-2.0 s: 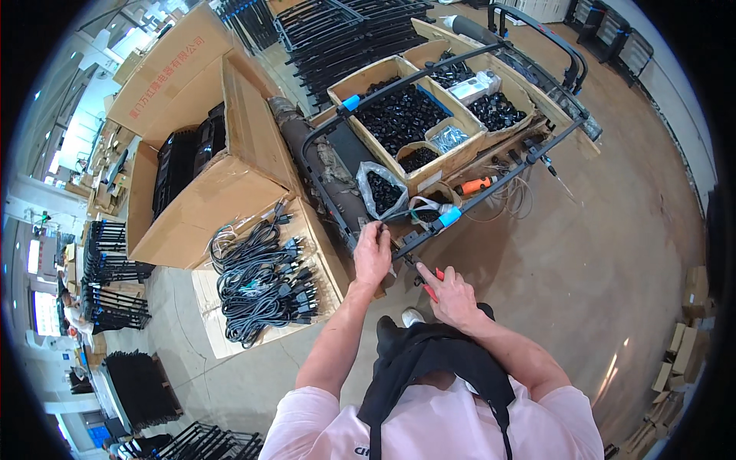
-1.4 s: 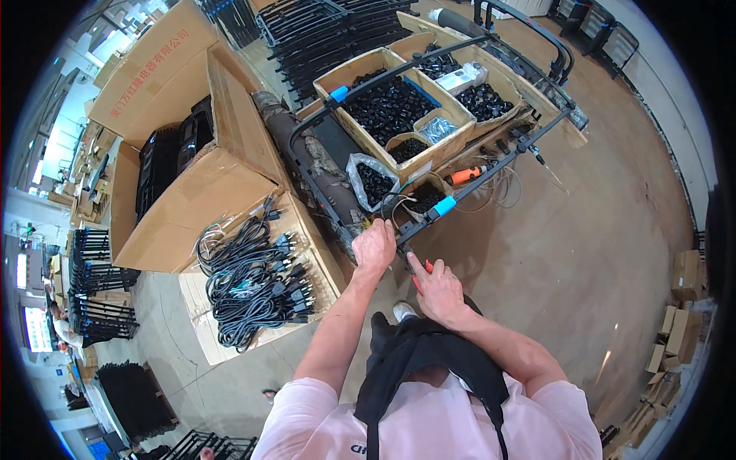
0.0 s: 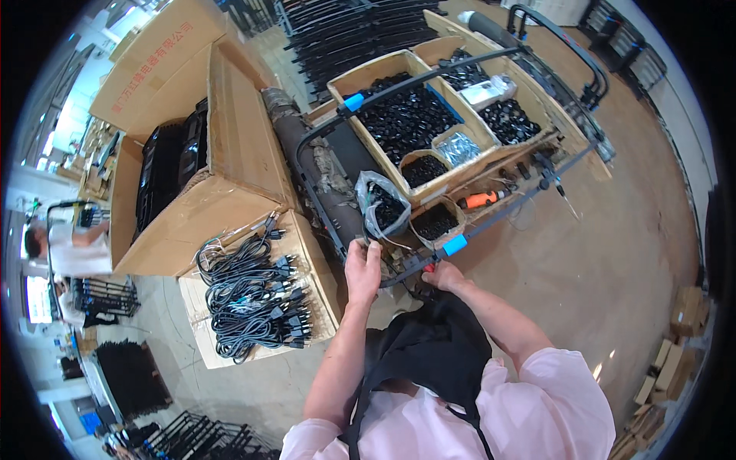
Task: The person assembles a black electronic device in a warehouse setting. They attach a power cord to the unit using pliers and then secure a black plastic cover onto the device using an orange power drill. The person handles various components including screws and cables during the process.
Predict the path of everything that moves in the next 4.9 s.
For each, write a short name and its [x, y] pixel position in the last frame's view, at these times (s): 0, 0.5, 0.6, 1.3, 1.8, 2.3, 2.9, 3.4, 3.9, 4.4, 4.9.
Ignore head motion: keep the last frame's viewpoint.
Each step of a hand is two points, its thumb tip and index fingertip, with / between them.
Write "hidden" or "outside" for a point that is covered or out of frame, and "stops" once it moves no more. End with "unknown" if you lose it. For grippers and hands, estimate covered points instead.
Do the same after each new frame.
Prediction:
red-handled pliers: [430, 268] [406, 255] [409, 256] stops
black vented plastic cover: [193, 144] [193, 144] [193, 144] [192, 147] [177, 121] [299, 116] [346, 201] [345, 202] [337, 199] stops
left hand: [376, 244]/[377, 244] [347, 225]/[333, 219] [284, 203]/[279, 198] [232, 156]/[232, 158] [176, 140]/[181, 143] [310, 171]/[330, 156] [361, 255]/[344, 248] [357, 259]/[338, 249] [416, 212]/[413, 210] [435, 242]/[444, 236] [437, 229]/[436, 231]
right hand: [425, 282]/[430, 271] [402, 259]/[403, 258] [409, 260]/[408, 260] [486, 258]/[487, 257] [493, 243]/[494, 230] [345, 110]/[329, 122] [365, 191]/[364, 185] [361, 196]/[364, 189] [512, 220]/[510, 231] [470, 211]/[467, 217] [472, 196]/[474, 199]

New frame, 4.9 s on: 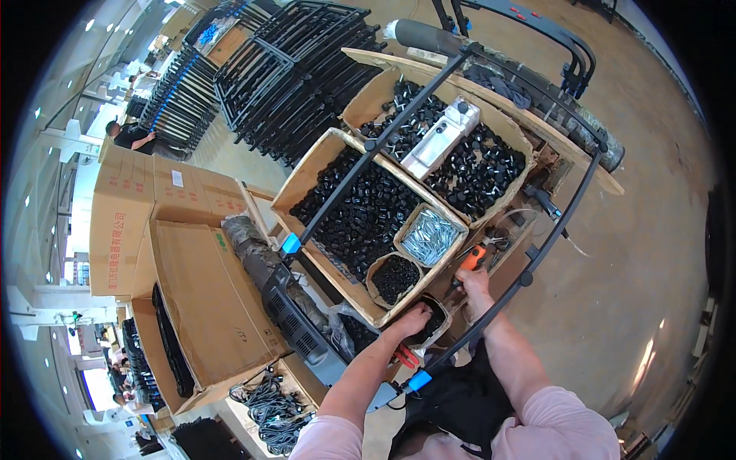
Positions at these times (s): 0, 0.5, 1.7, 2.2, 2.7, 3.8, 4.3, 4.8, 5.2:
orange power screwdriver: [473, 260] [505, 295] [491, 357] [477, 354] [443, 358] [280, 381] [271, 377] [273, 382] [275, 389]
handful of small black screws: hidden [422, 318] [402, 335] [399, 340] [408, 351] [363, 366] [369, 363] [372, 361] [369, 366]
left hand: [430, 313]/[431, 313] [431, 305]/[435, 310] [391, 316]/[400, 317] [381, 325]/[391, 320] [386, 337]/[397, 336] [346, 358]/[354, 352] [351, 356]/[358, 349] [353, 354]/[360, 344] [350, 358]/[356, 352]
right hand: [458, 269]/[462, 270] [501, 293]/[498, 280] [465, 352]/[469, 313] [459, 348]/[451, 310] [436, 354]/[425, 322] [296, 372]/[281, 350] [288, 371]/[275, 351] [292, 374]/[283, 363] [291, 379]/[275, 359]

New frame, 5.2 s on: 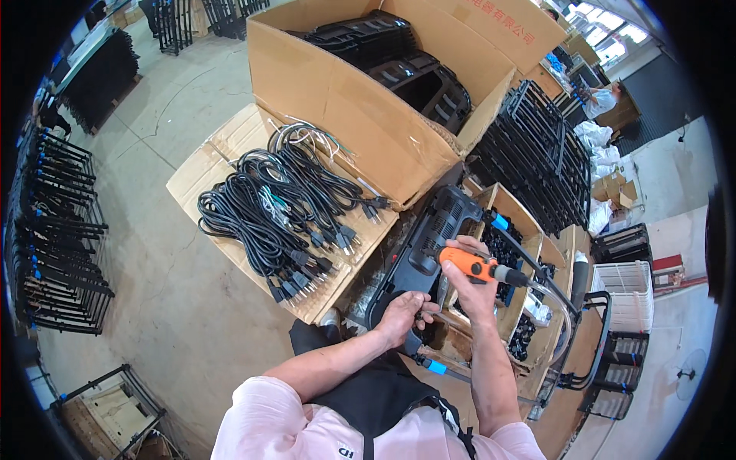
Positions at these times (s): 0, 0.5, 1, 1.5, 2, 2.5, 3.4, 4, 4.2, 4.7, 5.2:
orange power screwdriver: [471, 264] [486, 340] [477, 375] [463, 371] [447, 378] [452, 373] [440, 371] [422, 360] [420, 358] [450, 359] [447, 351]
handful of small black screws: [420, 315] [417, 326] [415, 375] [390, 356] [365, 335] [387, 368] [388, 358] [385, 368] [385, 367] [378, 351] [385, 337]
left hand: [421, 294]/[429, 298] [416, 303]/[425, 310] [411, 358]/[424, 363] [352, 313]/[349, 300] [360, 316]/[371, 317] [386, 349]/[396, 351] [384, 340]/[396, 344] [385, 349]/[398, 353] [384, 349]/[398, 353] [379, 327]/[386, 335] [384, 312]/[394, 319]
right hand: [446, 263]/[460, 239] [463, 343]/[479, 316] [457, 379]/[469, 356] [441, 377]/[450, 353] [431, 381]/[434, 364] [433, 377]/[439, 356] [419, 374]/[426, 351] [403, 365]/[407, 348] [401, 363]/[405, 344] [424, 365]/[435, 337] [423, 353]/[436, 326]

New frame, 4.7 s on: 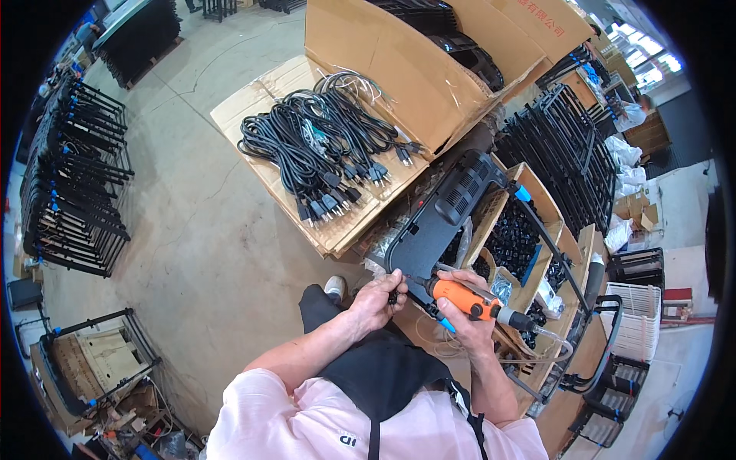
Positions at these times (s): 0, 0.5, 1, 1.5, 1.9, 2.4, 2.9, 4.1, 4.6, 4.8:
orange power screwdriver: [468, 299] [465, 291] [449, 254] [436, 249] [434, 248] [500, 254] [551, 231] [537, 175] [543, 174] [550, 173]
handful of small black screws: [392, 297] [401, 281] [409, 288] [400, 292] [395, 288] [428, 250] [487, 233] [491, 218] [492, 204] [494, 196]
left hand: [397, 271]/[403, 280] [404, 255]/[413, 264] [408, 269]/[422, 279] [410, 270]/[412, 282] [404, 266]/[410, 273] [430, 228]/[438, 237] [488, 212]/[497, 220] [492, 199]/[497, 207] [490, 185]/[497, 191] [490, 177]/[496, 181]
right hand: [441, 302]/[455, 274] [441, 291]/[457, 264] [425, 256]/[439, 231] [413, 251]/[420, 233] [412, 249]/[419, 231] [474, 252]/[492, 228] [533, 224]/[543, 209] [522, 178]/[526, 170] [528, 173]/[533, 162] [536, 172]/[540, 160]

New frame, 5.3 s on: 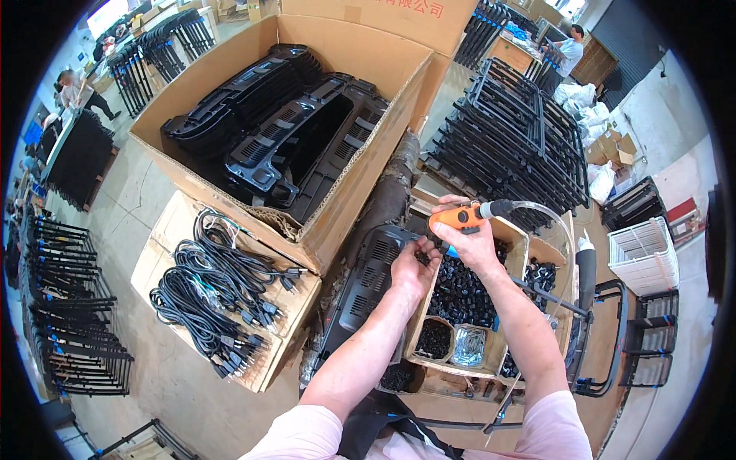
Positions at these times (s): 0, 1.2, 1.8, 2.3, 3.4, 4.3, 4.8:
orange power screwdriver: [459, 216] [442, 209] [434, 233] [414, 224] [395, 218] [531, 415] [524, 387]
handful of small black screws: [422, 258] [405, 280] [389, 267] [400, 278] [388, 343] [397, 373] hidden
left hand: [413, 242]/[424, 241] [398, 257]/[408, 261] [374, 248]/[385, 246] [386, 261]/[399, 259] [383, 328]/[395, 329] [410, 357]/[409, 365] [445, 326]/[441, 323]
right hand: [437, 227]/[445, 201] [417, 223]/[423, 198] [407, 247]/[410, 216] [388, 239]/[393, 209] [372, 237]/[377, 213] [523, 414]/[539, 394] [521, 386]/[529, 370]

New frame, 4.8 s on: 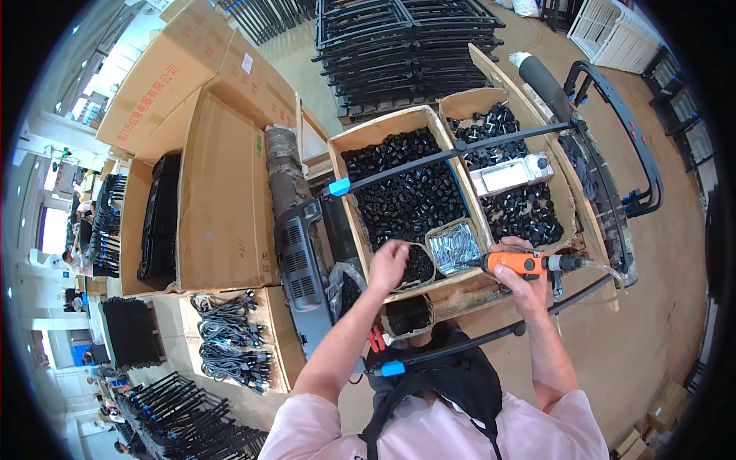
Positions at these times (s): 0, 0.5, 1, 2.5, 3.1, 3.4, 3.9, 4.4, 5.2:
orange power screwdriver: [517, 263] [527, 259] [462, 202] [450, 198] stops
small black plastic fittings: hidden [395, 217] [385, 223] [413, 293] [414, 293] [414, 297] [417, 300] [411, 302] [394, 299]
silver screws: hidden hidden hidden hidden hidden hidden [468, 231] [420, 251] [388, 282]
left hand: [406, 249]/[405, 247] [398, 228]/[401, 218] [375, 219]/[380, 212] [408, 281]/[416, 281] [409, 278]/[417, 280] [411, 282]/[420, 284] [413, 285]/[421, 286] [405, 289]/[412, 286] [390, 299]/[401, 296]
right hand: [499, 269]/[506, 240] [509, 262]/[515, 238] [443, 209]/[450, 193] [456, 231]/[458, 228] [463, 244]/[467, 236] [469, 236]/[471, 232] [464, 236]/[467, 231] [420, 249]/[423, 249] [393, 294]/[392, 288]

